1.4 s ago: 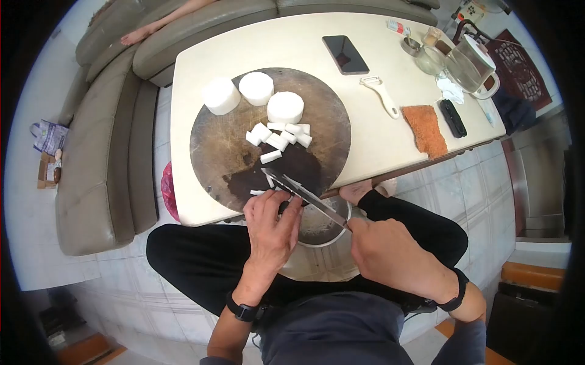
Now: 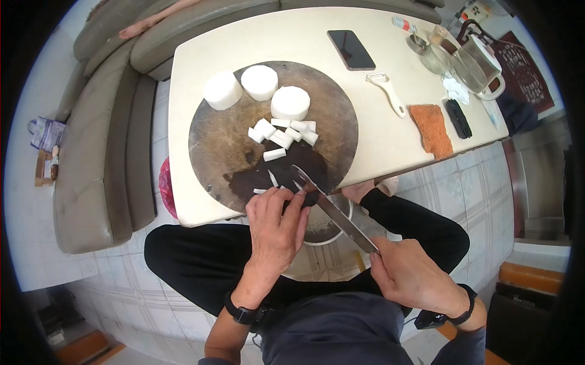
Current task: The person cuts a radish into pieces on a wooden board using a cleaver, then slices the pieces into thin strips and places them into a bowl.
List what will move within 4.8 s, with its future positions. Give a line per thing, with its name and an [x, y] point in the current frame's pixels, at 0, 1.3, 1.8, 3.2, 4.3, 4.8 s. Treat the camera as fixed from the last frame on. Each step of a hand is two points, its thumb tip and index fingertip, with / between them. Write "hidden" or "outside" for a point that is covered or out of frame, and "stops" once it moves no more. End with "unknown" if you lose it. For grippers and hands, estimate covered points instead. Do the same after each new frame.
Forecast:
steel cleaver: [336, 213] [330, 223] [334, 215] [318, 204] [324, 212] [325, 215]
left hand: [303, 212]/[303, 194] [289, 213]/[293, 201] stops
right hand: [371, 262]/[378, 256] [372, 273]/[376, 262] [374, 273]/[374, 255] [357, 263]/[365, 254] [360, 264]/[366, 255] [363, 268]/[364, 255]

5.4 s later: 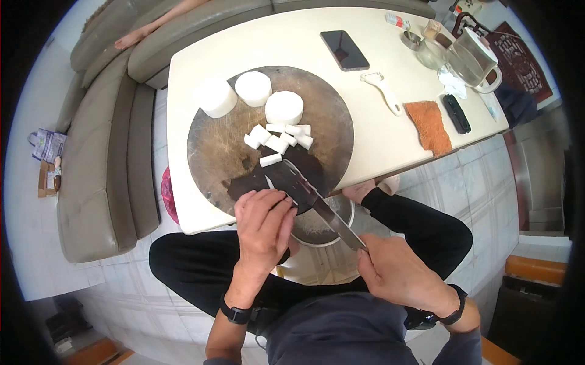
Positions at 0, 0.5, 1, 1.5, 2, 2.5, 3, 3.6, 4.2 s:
steel cleaver: [325, 210] [329, 215] [327, 210] [327, 209] [328, 211] [324, 219] [323, 221] [297, 207] [322, 222]
tapered radish sliver: [270, 182] [269, 179] [269, 176] [277, 178] [288, 199] [291, 200] [295, 201] hidden hidden
left hand: [289, 212]/[288, 201] [272, 200]/[272, 184] [269, 196]/[275, 182] [271, 197]/[277, 182] [286, 215]/[290, 205] [285, 221]/[290, 205] [285, 225]/[289, 204] [286, 227]/[289, 206] [254, 210]/[254, 196]
right hand: [358, 260]/[364, 255] [362, 266]/[370, 262] [362, 260]/[363, 250] [362, 260]/[365, 252] [362, 260]/[366, 253] [363, 262]/[361, 245] [369, 266]/[365, 249] [348, 257]/[354, 247] [364, 268]/[363, 253]

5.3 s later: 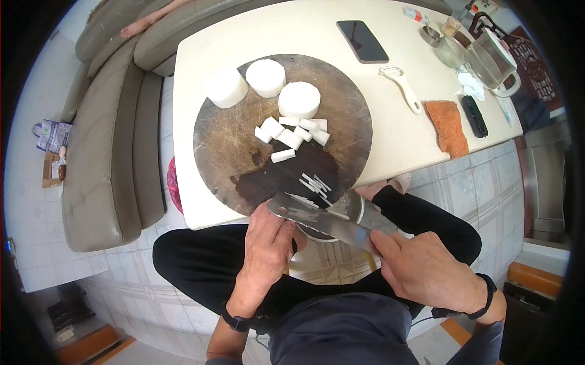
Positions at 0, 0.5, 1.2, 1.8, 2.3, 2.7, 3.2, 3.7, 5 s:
steel cleaver: [322, 221] [294, 207] [289, 211] [301, 207] [298, 198] [353, 195] [356, 206] [383, 196] [355, 250]
bunch of thin radish strips: [315, 186] [315, 186] [315, 186] [315, 186] [315, 186] [315, 186] [315, 186] [315, 186] [312, 252]
left hand: [291, 233]/[291, 220] [288, 231]/[292, 216] [290, 234]/[293, 217] [289, 235]/[294, 210] [282, 229]/[294, 213] [291, 212]/[300, 188] [326, 222]/[341, 211] [328, 233]/[331, 217] [311, 231]/[324, 229]
right hand: [382, 267]/[383, 244] [357, 248]/[361, 235] [357, 251]/[358, 241] [365, 247]/[370, 239] [350, 234]/[352, 229] [391, 256]/[394, 277] [379, 262]/[379, 278] [398, 255]/[396, 260] [386, 285]/[388, 291]

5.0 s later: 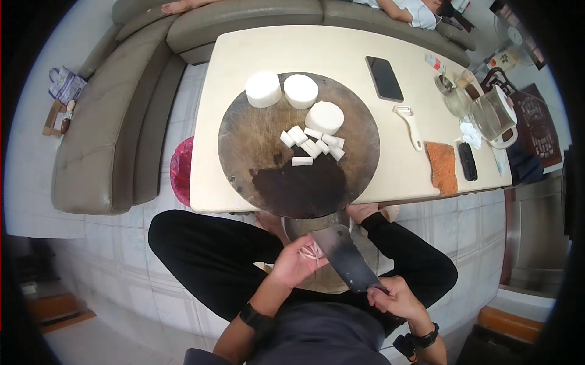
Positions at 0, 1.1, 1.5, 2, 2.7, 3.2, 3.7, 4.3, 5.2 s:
steel cleaver: [346, 259] [382, 243] [374, 245] [326, 243] hidden hidden [314, 243] [300, 239] [308, 241]
left hand: [309, 235]/[321, 235] [319, 226]/[319, 225] [347, 248]/[349, 242] [190, 124]/[201, 114] [144, 138]/[157, 122] [143, 142]/[155, 122] [145, 146]/[155, 124] [142, 148]/[152, 127] [148, 146]/[158, 125]
right hand: [370, 295]/[371, 301] [384, 265]/[383, 270] [377, 269]/[375, 274] [336, 262]/[336, 259] [323, 238]/[320, 235] [338, 241]/[336, 230] [331, 251]/[330, 247] [310, 247]/[311, 240] [333, 236]/[334, 231]

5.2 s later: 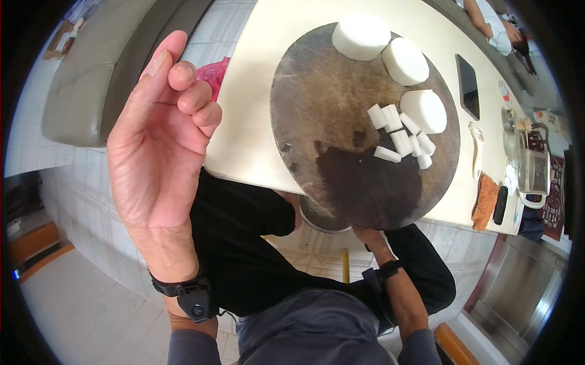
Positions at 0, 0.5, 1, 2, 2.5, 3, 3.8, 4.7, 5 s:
steel cleaver: [323, 216] [327, 218] [323, 215] [351, 228] [368, 251] [394, 269] [413, 247] [419, 244] [395, 217]
small white radish block: [388, 154] [388, 154] [388, 154] [388, 154] [388, 154] [388, 154] [373, 192] [369, 192] [362, 190]
left hand: [154, 70]/[186, 30] [158, 71]/[194, 32] [159, 75]/[198, 39] [316, 198]/[336, 178] [370, 269]/[375, 244] [378, 279]/[386, 257] [388, 200]/[394, 175] [362, 209]/[373, 202] [363, 212]/[375, 206]
right hand: [351, 219]/[352, 213] [336, 234]/[337, 225] [331, 231]/[332, 225] [364, 263]/[361, 244] [377, 296]/[375, 274] [388, 313]/[393, 295] [409, 305]/[407, 305] [419, 294]/[424, 282] [413, 291]/[422, 266]

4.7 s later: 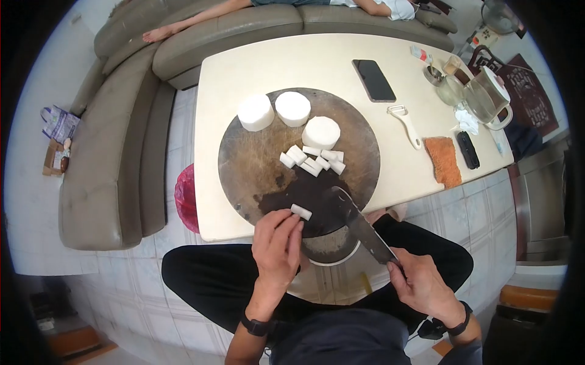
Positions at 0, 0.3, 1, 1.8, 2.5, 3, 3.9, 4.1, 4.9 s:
steel cleaver: [363, 229] [321, 219] [309, 226] [298, 206] [287, 210] [290, 211] [291, 200] [288, 213] [282, 204]
left hand: [297, 224]/[296, 215] [305, 227]/[304, 218] [298, 238]/[298, 227] [304, 228]/[301, 221] stops
right hand: [389, 269]/[387, 257] [375, 268]/[366, 243] [374, 269]/[369, 243] [356, 250]/[349, 234] [349, 253]/[345, 237] [349, 255]/[346, 240] [340, 239]/[342, 230] [347, 258]/[350, 246] [333, 249]/[335, 237]

